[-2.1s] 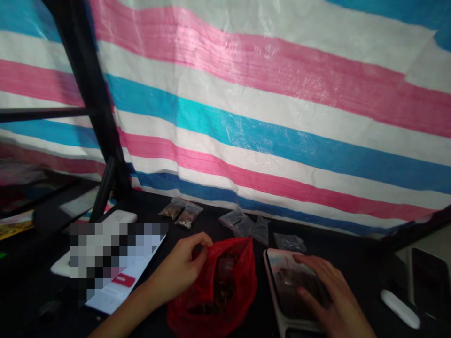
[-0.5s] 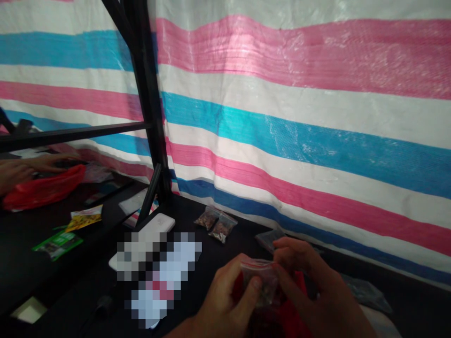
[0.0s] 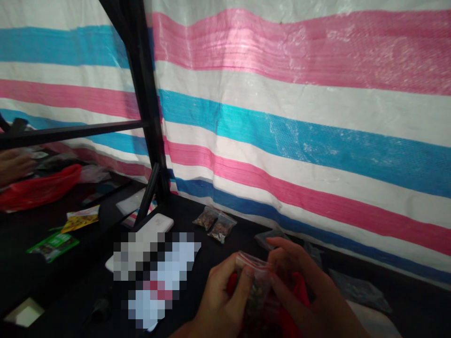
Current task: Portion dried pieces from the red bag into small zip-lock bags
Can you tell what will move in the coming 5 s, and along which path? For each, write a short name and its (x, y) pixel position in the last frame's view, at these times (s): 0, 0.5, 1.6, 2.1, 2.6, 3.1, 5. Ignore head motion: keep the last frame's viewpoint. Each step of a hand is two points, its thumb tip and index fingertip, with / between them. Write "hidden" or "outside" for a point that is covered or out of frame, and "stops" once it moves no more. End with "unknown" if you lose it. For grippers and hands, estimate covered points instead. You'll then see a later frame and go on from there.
small clear zip-lock bag: (255, 284) (257, 287) (259, 301) (241, 239) (241, 235) stops
left hand: (255, 264)/(260, 285) (257, 271)/(266, 287) (259, 284)/(265, 289) (260, 331)/(259, 297) unknown
right hand: (274, 269)/(265, 245) (273, 272)/(267, 252) (271, 283)/(265, 263) (236, 220)/(231, 213) (248, 233)/(243, 222) (265, 246)/(255, 220) (292, 333)/(269, 321)

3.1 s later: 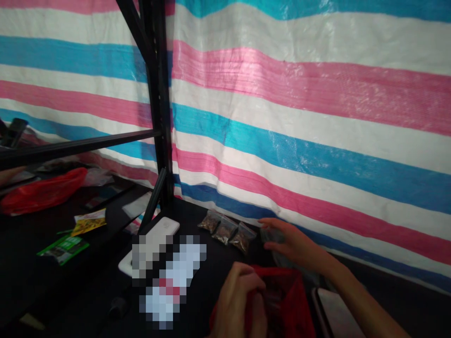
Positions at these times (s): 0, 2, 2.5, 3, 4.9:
small clear zip-lock bag: hidden hidden hidden (258, 328) (271, 308)
small clear plastic scoop cup: hidden hidden (270, 312) (291, 304) (293, 302)
right hand: (266, 246)/(257, 222) (291, 319)/(271, 311) (282, 321)/(265, 306) (302, 325)/(282, 310) (305, 308)/(291, 285)

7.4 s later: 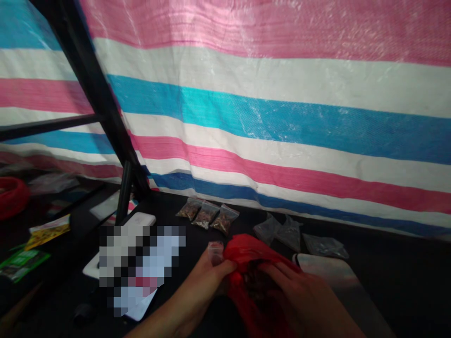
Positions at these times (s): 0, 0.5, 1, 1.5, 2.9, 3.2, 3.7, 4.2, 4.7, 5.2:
small clear zip-lock bag: (216, 253) (221, 260) (236, 288) (235, 285) (224, 277) (222, 269) (218, 262) (241, 280) (232, 279) (225, 259)
small clear plastic scoop cup: (258, 280) (265, 273) (246, 282) (250, 281) (261, 283) (262, 279) (260, 278) (258, 274) (270, 270) hidden
left hand: (241, 267)/(237, 255) (233, 256)/(235, 258) (241, 283)/(250, 275) (243, 278)/(246, 275) (246, 285)/(235, 275) (244, 281)/(231, 267) (238, 261)/(231, 262) (244, 279)/(250, 271) (240, 270)/(241, 268) (247, 262)/(241, 258)
right hand: (285, 291)/(257, 273) (274, 286)/(257, 274) (261, 290)/(245, 274) (269, 291)/(248, 272) (275, 292)/(258, 277) (274, 287)/(258, 275) (273, 287)/(253, 271) (265, 281)/(254, 261) (277, 281)/(265, 263) (291, 269)/(269, 257)

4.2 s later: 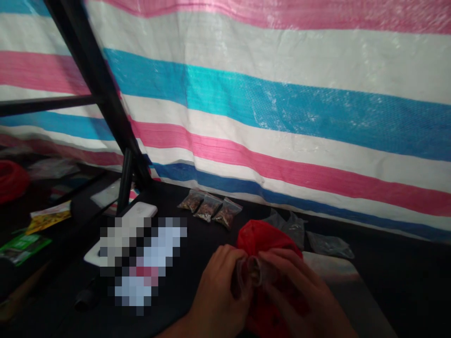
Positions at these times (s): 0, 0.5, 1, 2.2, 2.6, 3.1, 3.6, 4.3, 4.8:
small clear zip-lock bag: (244, 274) (234, 273) (228, 253) (226, 257) (238, 277) (233, 268) (226, 263) (228, 265) (229, 258)
small clear plastic scoop cup: (262, 271) (275, 268) hidden (259, 262) (248, 273) (269, 276) hidden hidden (262, 266)
left hand: (246, 274)/(253, 267) (243, 265)/(244, 263) (251, 257)/(244, 253) (244, 249)/(240, 256) (249, 278)/(253, 274) (241, 261)/(245, 260) (244, 255)/(242, 261) (245, 254)/(245, 261) (245, 250)/(245, 253)
right hand: (269, 278)/(259, 257) (283, 279)/(270, 260) (296, 267)/(272, 253) (264, 273)/(257, 265) (268, 285)/(250, 270) (280, 281)/(261, 269) (277, 289)/(256, 273) (276, 277)/(264, 262) (268, 273)/(258, 258)

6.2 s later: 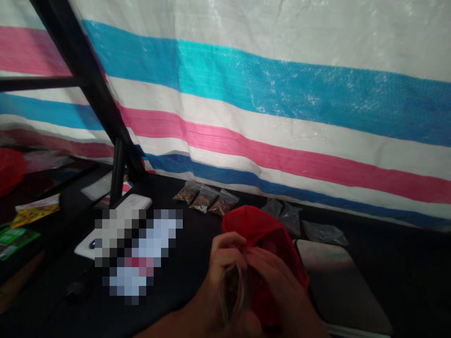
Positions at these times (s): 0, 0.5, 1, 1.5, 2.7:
small clear zip-lock bag: (233, 293) (359, 263) (336, 262) (331, 258) (287, 265)
left hand: (252, 309)/(246, 270) (267, 333)/(252, 268) (233, 260)/(238, 242) (224, 245)/(225, 232) (223, 246)/(232, 238)
right hand: (239, 307)/(241, 260) (354, 272)/(338, 247) (375, 257)/(358, 230) (342, 270)/(327, 234) (280, 268)/(264, 246)

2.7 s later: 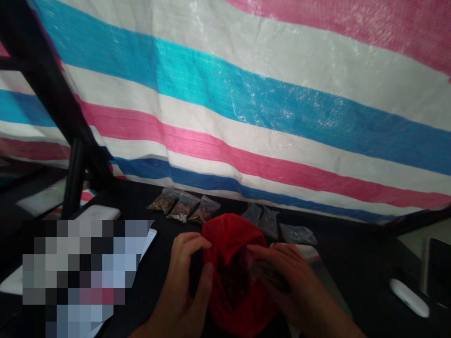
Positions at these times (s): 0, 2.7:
small clear zip-lock bag: (266, 270) (297, 271)
right hand: (260, 274)/(244, 253) (285, 276)/(276, 260)

